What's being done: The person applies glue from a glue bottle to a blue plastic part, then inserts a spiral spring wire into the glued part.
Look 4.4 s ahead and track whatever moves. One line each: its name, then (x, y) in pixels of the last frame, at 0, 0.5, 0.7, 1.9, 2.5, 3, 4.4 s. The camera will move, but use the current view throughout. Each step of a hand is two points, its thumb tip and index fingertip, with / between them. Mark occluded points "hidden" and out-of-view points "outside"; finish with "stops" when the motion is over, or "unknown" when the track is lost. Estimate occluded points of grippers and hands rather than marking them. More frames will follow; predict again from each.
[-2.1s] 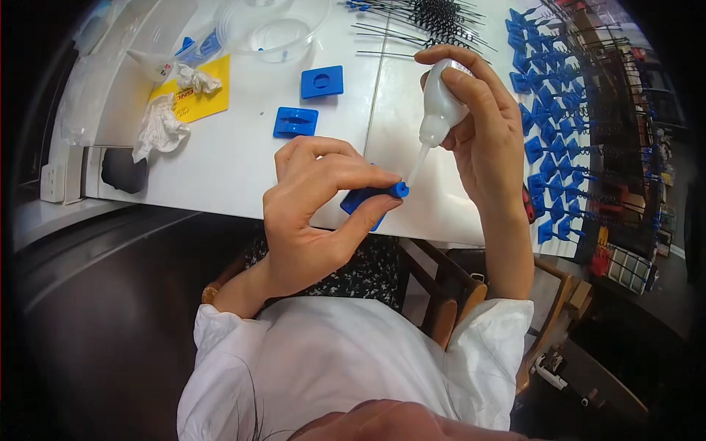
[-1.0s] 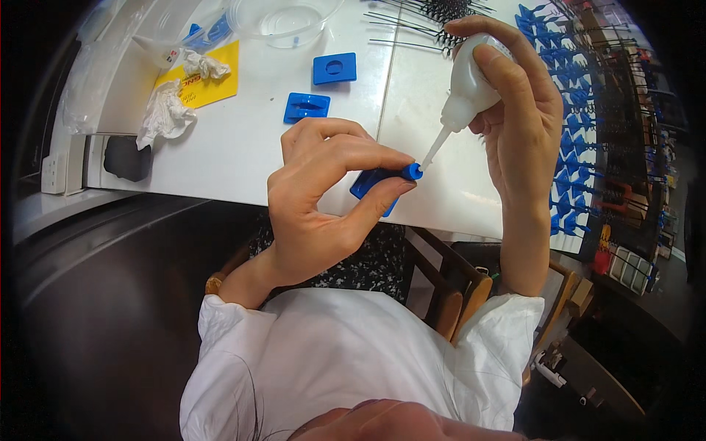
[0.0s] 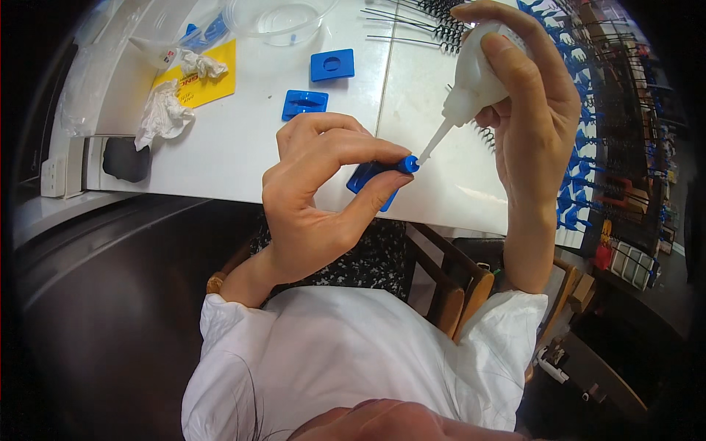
white glue bottle with long nozzle: (479, 74) (482, 76) (484, 76) (233, 94) stops
blue plastic base with socket stem: (373, 180) (375, 180) (376, 180) (277, 174) (334, 168) (343, 167) (401, 152)
black spiral spring wire with blue sleeve: (485, 135) (485, 135) (485, 135) (485, 135) (485, 135) (490, 157) (438, 153)
right hand: (492, 38)/(462, 20) (499, 43)/(468, 21) (501, 42)/(470, 20) (285, 84)/(277, 47) (508, 137)/(473, 110) (483, 136)/(469, 121) (433, 174)/(447, 147)

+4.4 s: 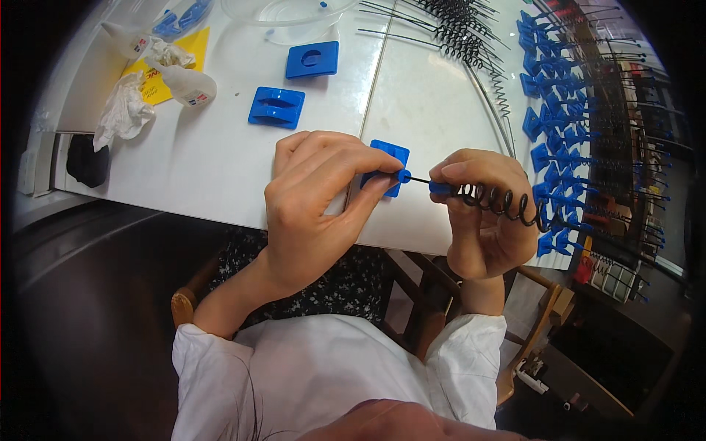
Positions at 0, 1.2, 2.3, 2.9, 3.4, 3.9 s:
black spiral spring wire with blue sleeve: (502, 202) (474, 169) (448, 173) (466, 163) stops
left hand: (372, 179)/(386, 165) (374, 165)/(374, 142) (399, 164)/(382, 147) (394, 161)/(386, 151) (398, 161)/(385, 153) (396, 163)/(394, 157)
right hand: (426, 196)/(448, 166) (434, 165)/(440, 141) (440, 163)/(461, 141) (451, 158)/(458, 137) (442, 164)/(455, 126) (435, 167)/(460, 140)

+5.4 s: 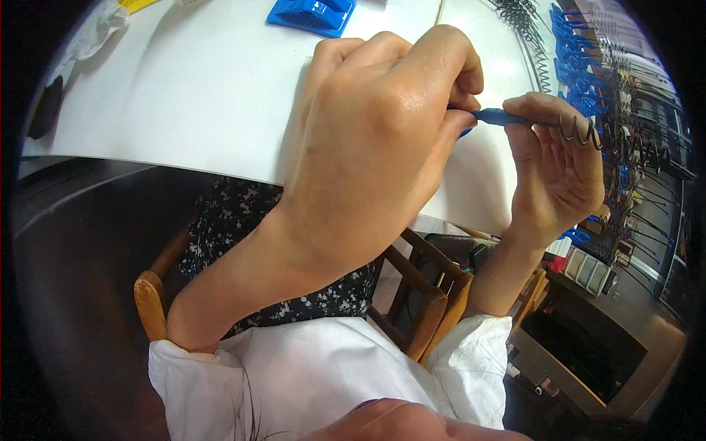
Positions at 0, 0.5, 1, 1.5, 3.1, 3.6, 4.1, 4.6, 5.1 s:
blue plastic base with socket stem: (461, 123) (459, 121) (460, 114) (462, 124) (458, 127) (459, 129) (460, 129) (460, 142) (467, 140)
black spiral spring wire with blue sleeve: (580, 131) (578, 128) (575, 129) (571, 130) (569, 127) (567, 125) (572, 125) (577, 139) (581, 147)
left hand: (471, 111)/(479, 93) (452, 112)/(472, 101) (451, 116)/(468, 90) (468, 112)/(480, 82) (458, 112)/(462, 84) (459, 112)/(463, 83) (458, 112)/(465, 88) (460, 121)/(469, 87) (461, 129)/(484, 95)
right hand: (502, 125)/(539, 105) (500, 126)/(540, 106) (503, 124)/(519, 100) (499, 126)/(502, 107) (491, 128)/(501, 98) (490, 125)/(496, 92) (476, 126)/(492, 87) (496, 136)/(515, 104) (508, 137)/(519, 116)

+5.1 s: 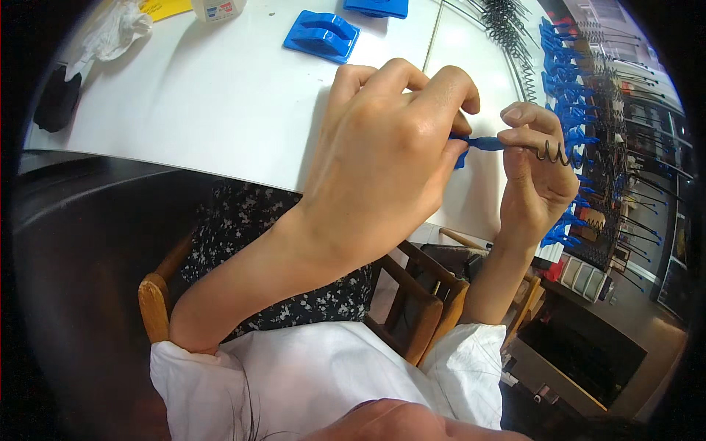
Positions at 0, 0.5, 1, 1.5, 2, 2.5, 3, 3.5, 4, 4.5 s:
blue plastic base with socket stem: (458, 152) (455, 142) (450, 153) (445, 150) (445, 150) (445, 150) (445, 150) (445, 150) (442, 149) (442, 160)
black spiral spring wire with blue sleeve: (560, 154) (557, 157) (560, 174) (556, 156) (556, 156) (556, 156) (556, 156) (556, 156) (557, 165) (577, 101)
large crumpled white tissue: (115, 33) (115, 33) (115, 33) (115, 33) (115, 33) (115, 33) outside (126, 3) stops
left hand: (453, 143)/(472, 113) (435, 145)/(456, 109) (422, 154)/(447, 113) (295, 223)/(339, 145) (178, 272)/(289, 197) (120, 220)/(99, 179) (90, 175)/(72, 139) (89, 144)/(94, 87) (397, 180)/(434, 122) (415, 173)/(436, 135)
right hand: (495, 149)/(505, 129) (461, 181)/(495, 139) (447, 179)/(493, 134) (479, 310)/(507, 219) (414, 326)/(424, 209) (260, 236)/(229, 201) (146, 40)/(144, 30) (252, 229)/(249, 195) (436, 175)/(482, 127) (434, 191)/(461, 136)

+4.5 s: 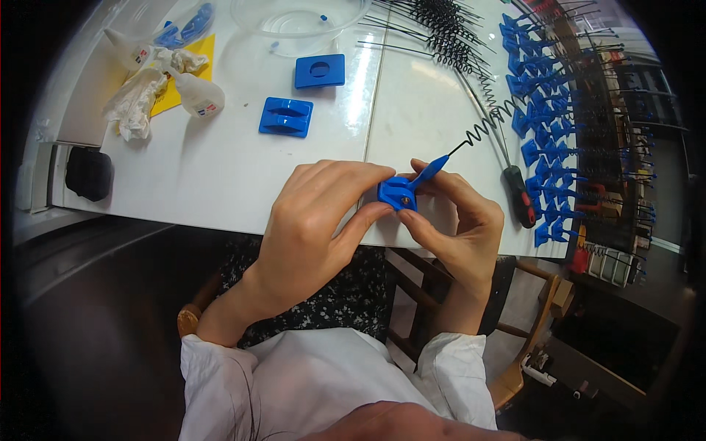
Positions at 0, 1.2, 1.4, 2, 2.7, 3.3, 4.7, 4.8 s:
blue plastic base with socket stem: (397, 194) (401, 226) (404, 237) (402, 195) (396, 216) (391, 242) (388, 229) (386, 226)
black spiral spring wire with blue sleeve: (491, 121) (492, 116) (492, 117) (481, 142) (399, 81) (469, 118) (506, 169) (501, 163)
left hand: (380, 207)/(388, 176) (390, 246)/(390, 215) (394, 259)/(397, 227) (373, 217)/(380, 171) (382, 200)/(383, 170) (386, 212)/(393, 192) (403, 223)/(405, 206) (403, 219)/(404, 204)
right hand: (402, 217)/(419, 167) (403, 253)/(413, 184) (410, 261)/(408, 191) (396, 223)/(426, 165) (385, 222)/(429, 182) (434, 204)/(436, 175) (437, 199)/(436, 184) (433, 198)/(431, 184)

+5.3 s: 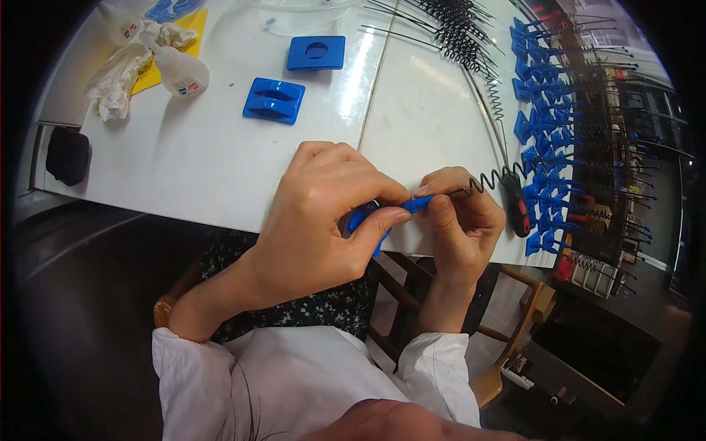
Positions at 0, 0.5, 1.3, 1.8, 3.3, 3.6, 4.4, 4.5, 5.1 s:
blue plastic base with socket stem: (365, 225) (371, 224) (379, 200) (384, 222) (376, 216) (373, 217) (368, 222) stops
black spiral spring wire with blue sleeve: (499, 178) (504, 185) (510, 211) (511, 211) (511, 207) (511, 207) (507, 217) (506, 217) (506, 231)
left hand: (392, 215)/(399, 201) (395, 217)/(400, 204) (406, 222)/(413, 198) (395, 218)/(413, 197) (406, 228)/(404, 230) (403, 229)/(404, 233) (399, 233)/(398, 240) (398, 235)/(396, 241) (396, 250)/(394, 250)
right hand: (427, 201)/(428, 191) (426, 204)/(428, 193) (443, 213)/(438, 199) (445, 216)/(438, 205) stops

